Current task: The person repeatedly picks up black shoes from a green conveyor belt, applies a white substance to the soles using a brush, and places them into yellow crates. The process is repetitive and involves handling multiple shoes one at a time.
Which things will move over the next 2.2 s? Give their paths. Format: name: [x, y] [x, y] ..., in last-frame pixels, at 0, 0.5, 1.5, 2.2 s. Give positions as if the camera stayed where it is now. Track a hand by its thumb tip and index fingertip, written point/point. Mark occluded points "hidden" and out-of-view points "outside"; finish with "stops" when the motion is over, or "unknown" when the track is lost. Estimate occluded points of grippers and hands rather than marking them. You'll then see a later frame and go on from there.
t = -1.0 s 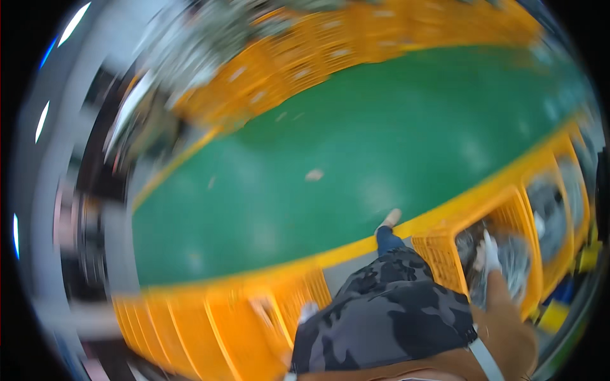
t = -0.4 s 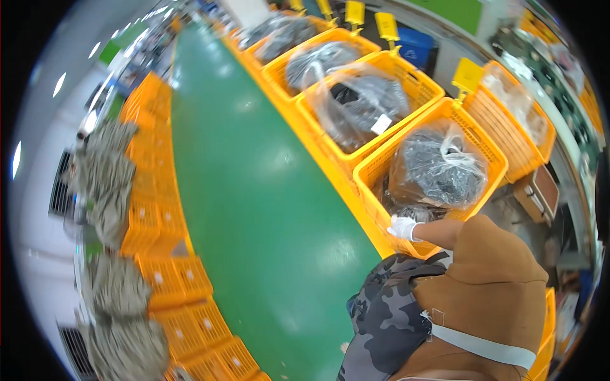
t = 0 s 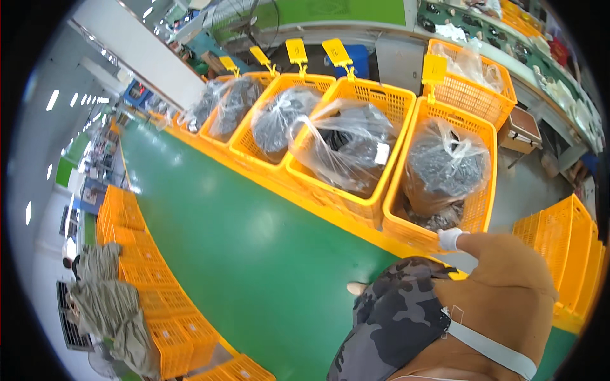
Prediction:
left hand: [335, 340]/[335, 339] [244, 265]/[243, 262] [214, 196]/[216, 198] [274, 118]/[275, 115]
right hand: [443, 245]/[445, 238] [372, 234]/[379, 236] [281, 111]/[284, 108] [279, 111]/[284, 107]

